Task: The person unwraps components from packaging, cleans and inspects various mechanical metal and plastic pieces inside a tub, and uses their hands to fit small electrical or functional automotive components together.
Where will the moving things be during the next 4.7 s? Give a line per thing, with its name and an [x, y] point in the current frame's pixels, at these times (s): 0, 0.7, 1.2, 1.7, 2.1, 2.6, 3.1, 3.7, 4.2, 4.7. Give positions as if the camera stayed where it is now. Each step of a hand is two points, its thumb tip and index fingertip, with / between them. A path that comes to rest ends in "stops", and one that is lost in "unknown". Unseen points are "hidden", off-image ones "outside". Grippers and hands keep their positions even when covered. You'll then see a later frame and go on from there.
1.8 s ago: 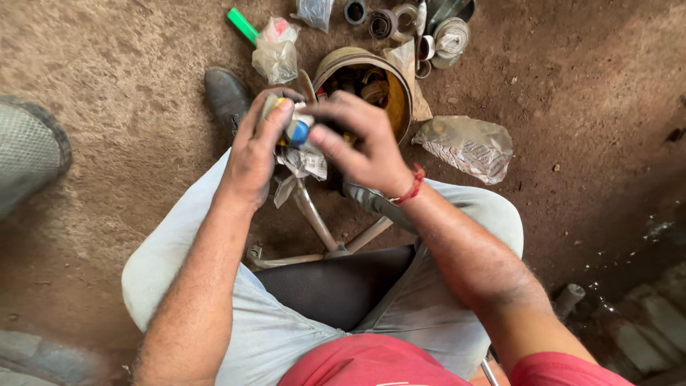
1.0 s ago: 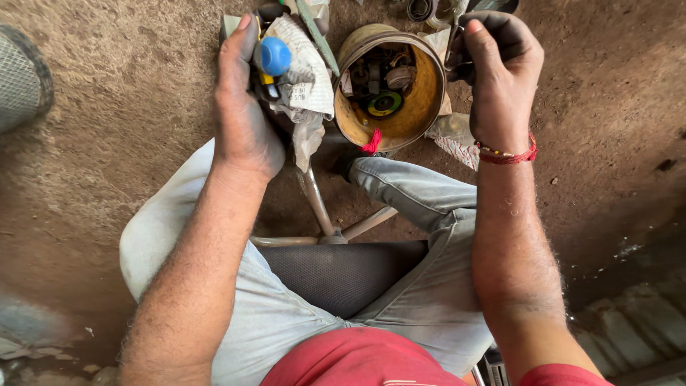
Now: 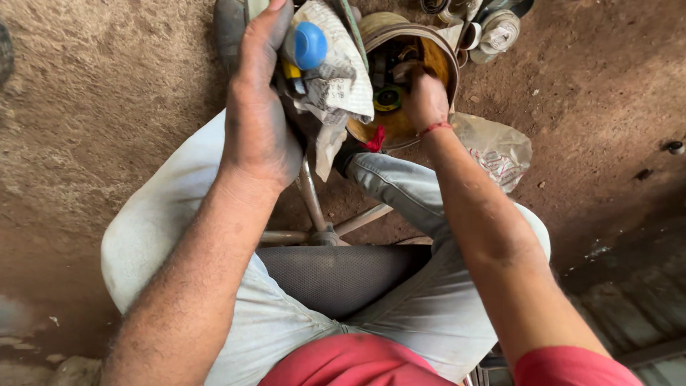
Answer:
bundle of newspaper, discs and tools with a blue cap: [318, 64] [337, 66] [334, 73] [340, 73] [342, 71] [342, 74] [348, 69] [346, 79] [348, 74] [350, 69]
white roll of cloth tape: hidden hidden hidden [486, 14] [481, 43] [464, 28] [495, 73] outside [570, 91] [486, 81]
small pointed plumb bob with string: hidden hidden hidden hidden hidden hidden hidden [505, 96] [503, 72] [487, 94]
left hand: [268, 12]/outside [299, 12]/[335, 18] [299, 20]/[336, 25] [309, 21]/[343, 27] [314, 19]/[351, 21] [315, 25]/[347, 27] [323, 23]/[350, 20] [324, 28]/[348, 28] stops
right hand: [401, 92]/[408, 81] [381, 98]/[375, 72] [370, 124]/[360, 98] outside [479, 37]/[500, 26] [485, 13]/[473, 10] [522, 26]/[499, 40] [663, 75]/[608, 88] [593, 67]/[578, 79] [496, 81]/[519, 58]

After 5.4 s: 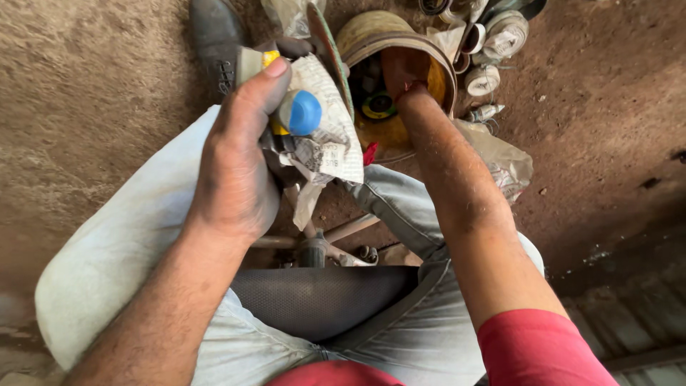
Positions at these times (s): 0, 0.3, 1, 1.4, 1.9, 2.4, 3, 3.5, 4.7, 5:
bundle of newspaper, discs and tools with a blue cap: [309, 120] [305, 119] [299, 125] [292, 133] [300, 127] [309, 120] [348, 142] [375, 161] [330, 126] [334, 125]
flat grey rectangular bar: hidden hidden hidden hidden hidden hidden [530, 50] [384, 93] [336, 79] [337, 74]
left hand: [270, 75]/[306, 72] [268, 61]/[305, 58] [251, 77]/[285, 64] [249, 75]/[285, 67] [261, 76]/[294, 67] [274, 69]/[306, 68] [352, 105]/[367, 64] [387, 124]/[396, 82] [302, 83]/[316, 31] [307, 84]/[317, 34]
right hand: [386, 48]/[394, 45] [383, 47]/[390, 44] [379, 37]/[386, 26] [379, 40]/[382, 27] [379, 37]/[385, 26] [383, 37]/[389, 28] [527, 85]/[524, 70] [399, 128]/[404, 99] [532, 40]/[517, 62] [438, 78]/[438, 76]

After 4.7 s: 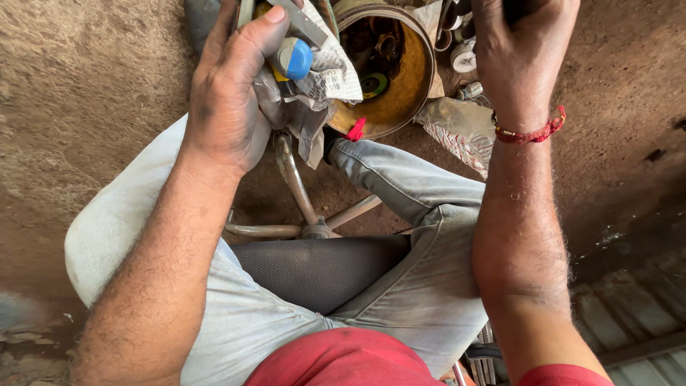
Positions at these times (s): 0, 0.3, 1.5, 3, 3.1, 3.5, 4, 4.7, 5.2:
bundle of newspaper, discs and tools with a blue cap: [300, 70] [304, 69] [319, 70] [318, 73] [318, 76] [320, 68] [326, 72] [323, 126] [327, 118]
flat grey rectangular bar: [300, 24] [302, 20] [313, 20] [316, 27] [316, 31] [317, 23] [328, 26] [334, 88] [340, 82]
yellow utility knife: hidden hidden hidden hidden hidden hidden [388, 43] [392, 53] [374, 55]
left hand: [267, 22]/outside [272, 24]/outside [295, 27]/outside [300, 37]/[300, 6] [301, 37]/[303, 8] [304, 32]/[304, 8] [317, 36]/[323, 14] [329, 93]/[337, 74] [337, 90]/[338, 67]
right hand: outside/[473, 7] [410, 40]/[412, 40] [340, 93]/[350, 82] [378, 46]/[389, 44] [377, 50]/[389, 50] [382, 50]/[395, 45] [380, 49]/[393, 44] [397, 84]/[389, 73] [375, 89]/[368, 78]

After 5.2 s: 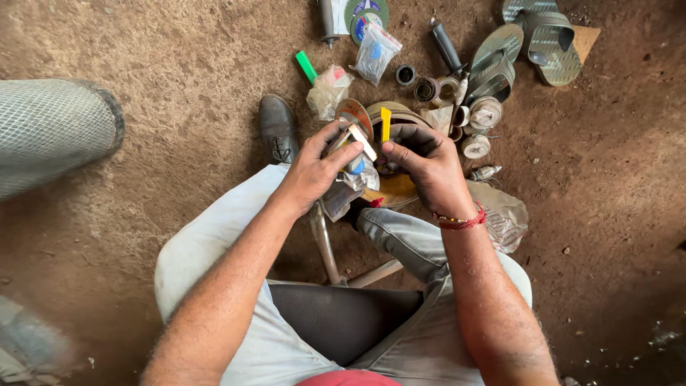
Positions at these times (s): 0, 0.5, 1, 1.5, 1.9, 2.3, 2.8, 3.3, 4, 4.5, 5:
yellow utility knife: [386, 124] [412, 114] [426, 110] [416, 101] [409, 109] [406, 116] [385, 133] [438, 105] [464, 99] [464, 96] [447, 103]
left hand: [359, 147]/[362, 131] [360, 146]/[360, 132] [361, 150]/[363, 136] [361, 151]/[364, 141] [360, 152]/[362, 136] [359, 151]/[361, 137] [350, 142]/[356, 132] [350, 141]/[349, 124] [350, 140]/[344, 121] stops
right hand: [386, 147]/[382, 139] [407, 128]/[415, 112] [430, 114]/[428, 110] [419, 118]/[412, 104] [409, 123]/[405, 110] [407, 125]/[395, 112] [383, 148]/[383, 135] [437, 116]/[432, 107] [465, 108]/[464, 94] [460, 105]/[462, 94] [448, 114]/[452, 106]

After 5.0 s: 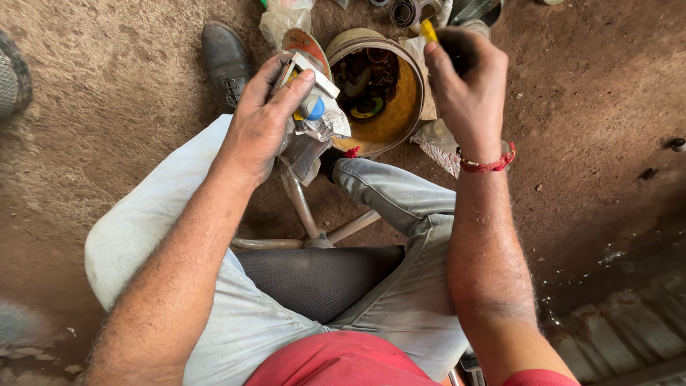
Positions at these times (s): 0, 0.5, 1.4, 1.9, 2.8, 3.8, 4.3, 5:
bundle of newspaper, discs and tools with a blue cap: [311, 109] [310, 111] [305, 109] [309, 103] [294, 89] stops
flat grey rectangular bar: [317, 76] [316, 77] [310, 75] [307, 65] [294, 51] [288, 52] [289, 55] [293, 54]
left hand: [308, 79]/[298, 55] [306, 80]/[310, 59] [299, 79]/[303, 56] [291, 69]/[277, 50] [283, 50]/[280, 38] [272, 55]/[262, 37] [276, 57]/[278, 43] [281, 57]/[281, 43]
right hand: [430, 46]/[434, 36] [410, 91]/[410, 89] [409, 88]/[418, 85] [350, 75]/[376, 67] [328, 96]/[353, 80] [352, 115]/[358, 95] [355, 63]/[362, 57] [350, 83]/[351, 70]

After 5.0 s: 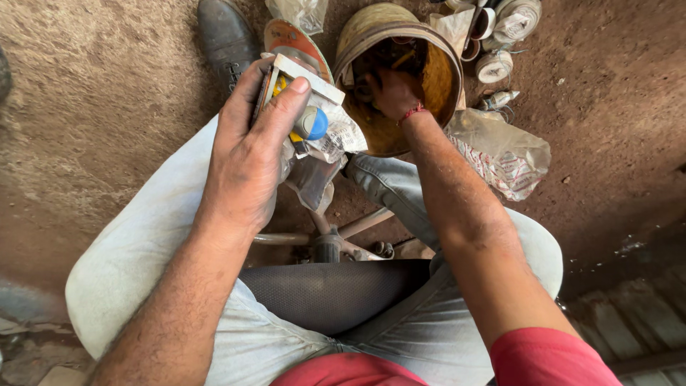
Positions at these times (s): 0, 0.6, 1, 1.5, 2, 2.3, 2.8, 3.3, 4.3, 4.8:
bundle of newspaper, discs and tools with a blue cap: [312, 124] [315, 128] [313, 129] [315, 135] [317, 129] [319, 128] [319, 131] [314, 139] [310, 134] [308, 132]
flat grey rectangular bar: [310, 79] [314, 83] [310, 82] [313, 90] [315, 84] [315, 83] [317, 85] [313, 93] [307, 90] [303, 88]
red and white wrapper: hidden hidden hidden hidden [385, 112] [385, 112] [385, 112] [400, 107] [430, 95] [416, 80]
left hand: [295, 89]/[295, 59] [300, 97]/[292, 59] [294, 102]/[273, 57] [294, 106]/[288, 63] [296, 105]/[285, 63] [298, 103]/[288, 59] [300, 105]/[289, 62] [296, 111]/[298, 68] [292, 110]/[286, 66] [289, 104]/[291, 69]
right hand: [369, 78]/[370, 62] [380, 130]/[398, 119] [398, 81]/[410, 72] [400, 106]/[402, 95] [402, 57]/[403, 45] [404, 65]/[406, 61] [395, 64]/[396, 56] [371, 114]/[372, 98] [450, 92]/[448, 75] [442, 111]/[442, 93]

